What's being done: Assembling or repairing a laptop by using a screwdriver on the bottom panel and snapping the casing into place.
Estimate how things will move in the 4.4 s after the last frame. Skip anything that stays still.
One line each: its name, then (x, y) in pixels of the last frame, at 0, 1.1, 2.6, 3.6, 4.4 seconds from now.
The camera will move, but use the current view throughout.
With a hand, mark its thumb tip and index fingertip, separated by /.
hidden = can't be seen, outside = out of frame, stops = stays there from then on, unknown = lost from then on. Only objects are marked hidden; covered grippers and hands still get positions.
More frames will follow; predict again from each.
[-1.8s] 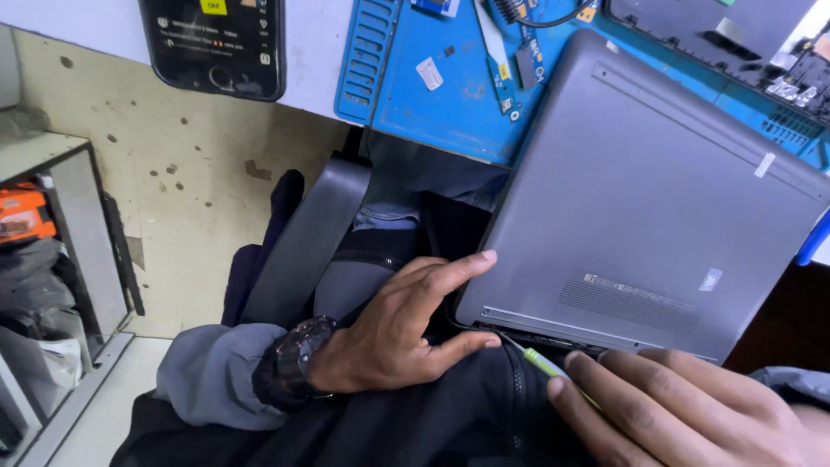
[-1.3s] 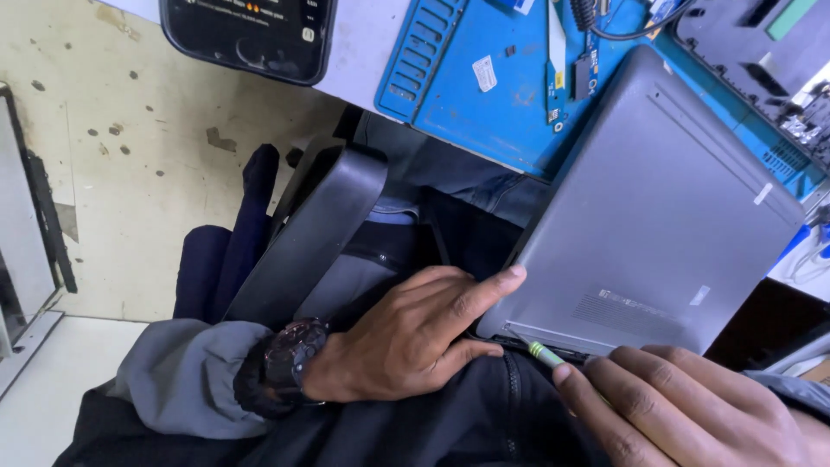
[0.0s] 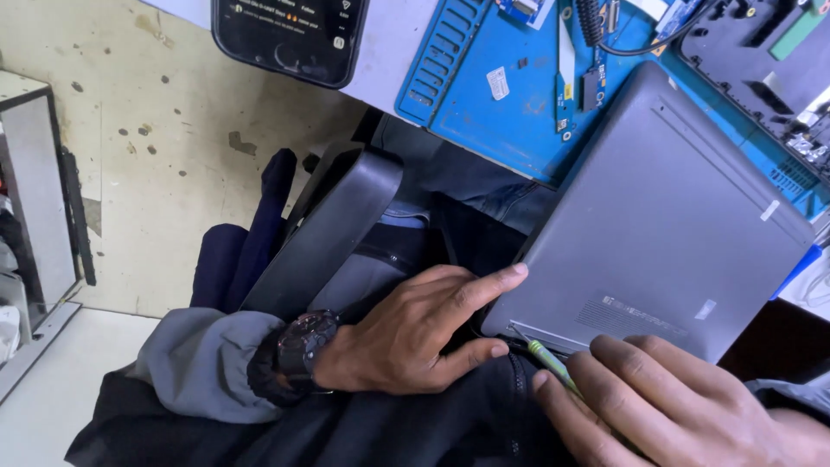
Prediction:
small green screwdriver: (560, 371) (569, 365) (586, 408) (619, 363) (637, 355)
right hand: (540, 389)/(545, 384) (580, 418)/(570, 381) (551, 400)/(543, 359) (570, 364)/(547, 338) (582, 357)/(562, 332)

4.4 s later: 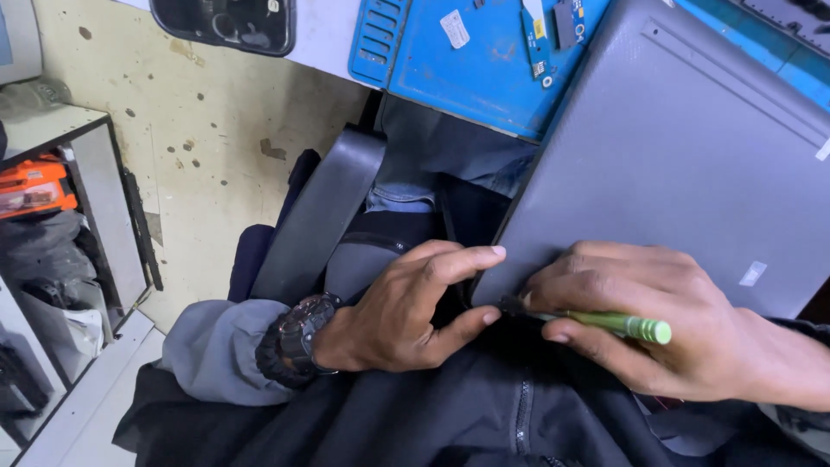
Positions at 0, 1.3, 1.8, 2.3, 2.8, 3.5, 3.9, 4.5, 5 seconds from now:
gray laptop: (681, 182) (716, 263) (722, 277) (721, 276) (666, 229) (644, 227) (668, 233) (708, 246) (740, 263)
small green screwdriver: (602, 322) hidden (555, 343) (584, 351) outside outside outside stops
left hand: (492, 316)/(491, 253) (507, 331)/(528, 308) (501, 322)/(527, 300) (503, 315)/(527, 297) (490, 308)/(489, 303) (474, 293)/(473, 290) (489, 305)/(476, 189) (503, 305)/(525, 228) (584, 344)/(639, 296)
right hand: (554, 329)/(535, 304) (515, 366)/(608, 387) (532, 367)/(559, 368) (608, 414)/(595, 376) outside outside outside (772, 338)/(783, 327) (737, 378)/(753, 359)

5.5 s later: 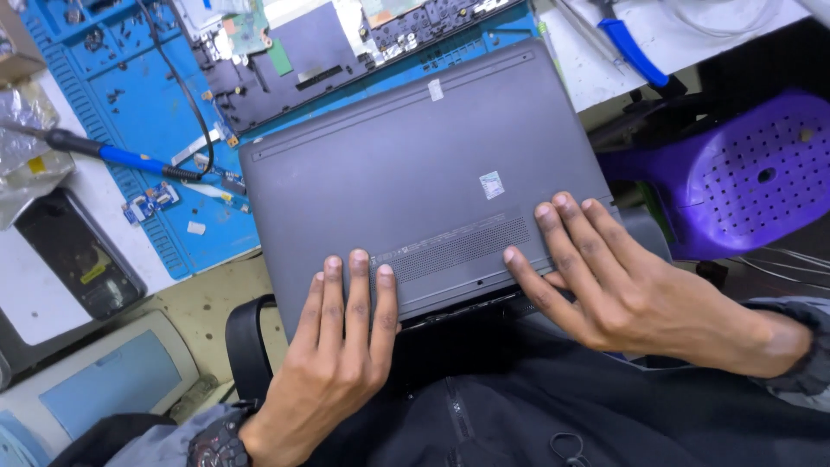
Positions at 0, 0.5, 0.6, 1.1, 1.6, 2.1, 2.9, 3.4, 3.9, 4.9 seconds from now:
gray laptop: (428, 192) (427, 205) (428, 212) (428, 222) (406, 207) (412, 203) (413, 204) (403, 186) (402, 189) (403, 194)
left hand: (399, 321)/(386, 269) (425, 318)/(409, 258) (445, 311)/(426, 252) (439, 313)/(443, 257) (415, 305)/(409, 272) (374, 310)/(376, 267) (384, 305)/(370, 265) (360, 308)/(362, 240) (367, 290)/(369, 235) (327, 315)/(361, 242)
right hand: (542, 281)/(508, 252) (517, 275)/(498, 245) (507, 274)/(493, 244) (503, 287)/(473, 262) (499, 279)/(466, 233) (492, 272)/(439, 249) (423, 277)/(403, 236) (434, 281)/(382, 268) (430, 279)/(378, 268) (429, 273)/(370, 273)

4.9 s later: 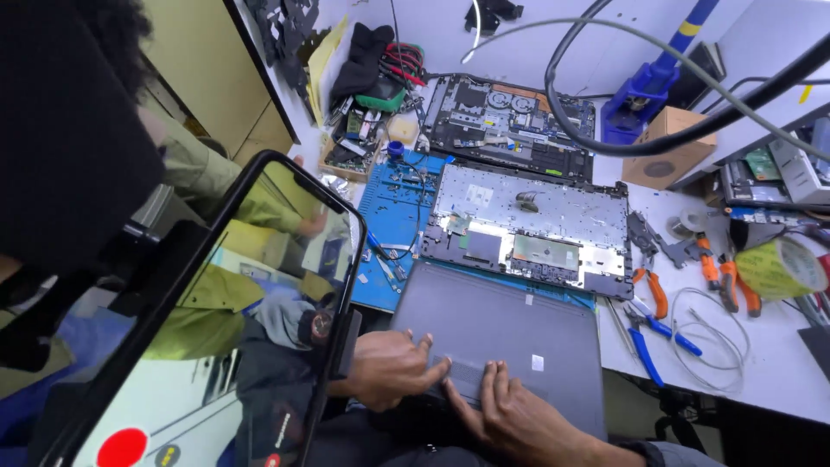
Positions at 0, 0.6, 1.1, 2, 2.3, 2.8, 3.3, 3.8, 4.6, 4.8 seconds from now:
gray laptop: (495, 353) (494, 345) (489, 343) (486, 335) (487, 335) (491, 340) (490, 340) (504, 339) (549, 428) (549, 428)
left hand: (402, 388)/(454, 361) (376, 390)/(453, 354) (384, 369)/(452, 371) (506, 400)/(519, 372) (517, 403)/(525, 370) (517, 400)/(526, 378) (514, 406)/(524, 380) (474, 396)/(486, 377) (405, 232)/(439, 208) (345, 249)/(396, 263)
right hand: (475, 414)/(443, 384) (479, 400)/(444, 376) (468, 417)/(443, 383) (571, 430)/(555, 396) (566, 422)/(555, 397) (559, 441)/(551, 395) (557, 435)/(543, 402) (552, 339)/(540, 313) (515, 349)/(500, 326) (484, 353)/(465, 334)

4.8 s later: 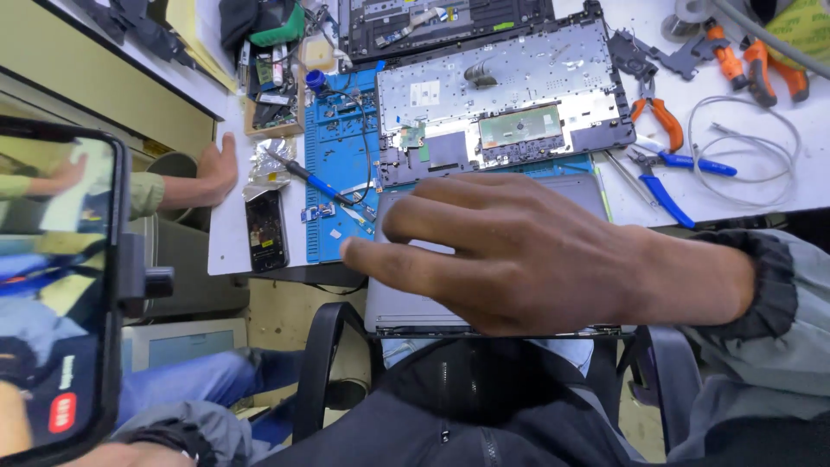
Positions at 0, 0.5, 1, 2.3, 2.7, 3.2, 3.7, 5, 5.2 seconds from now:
gray laptop: (486, 266) (486, 266) (486, 266) (486, 266) (477, 199) (463, 200) (462, 211) (429, 213) (428, 215)
left hand: (248, 208)/(290, 201) (227, 402)/(250, 374) (194, 335)/outside unknown
right hand: (411, 267)/(362, 254) (265, 321)/(126, 354) (201, 321)/(9, 346) (477, 266)/(426, 222) (600, 220)/(585, 207) (536, 178)/(520, 170) (536, 173)/(521, 174) (546, 189)/(543, 191) (545, 192)/(539, 189)

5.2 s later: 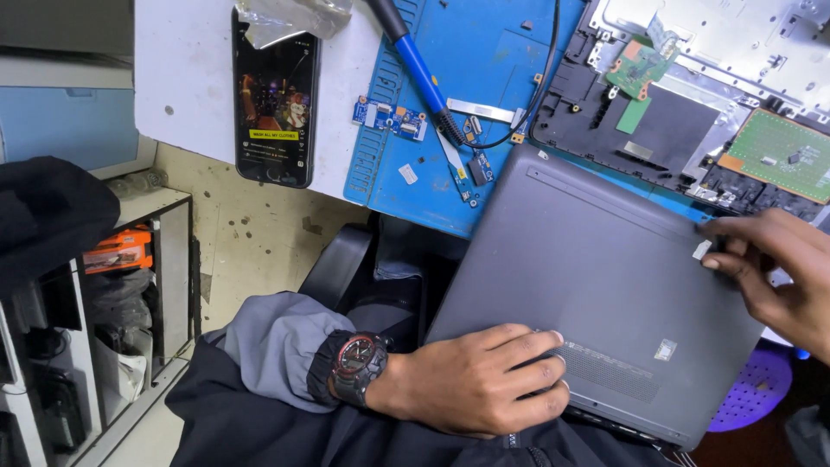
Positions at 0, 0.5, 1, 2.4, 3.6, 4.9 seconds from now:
gray laptop: (602, 296) (594, 294) (586, 289) (590, 273) (601, 265) (637, 303)
left hand: (551, 393)/(554, 387) (550, 390)/(550, 386) (546, 382)/(547, 380) (553, 378)/(553, 373) (557, 374)/(563, 367) (556, 386)/(562, 378)
right hand: (710, 253)/(705, 241) (716, 236)/(709, 239) (710, 242)/(710, 235) (732, 245)/(722, 226) (754, 251)/(753, 256) (783, 300)/(791, 284)

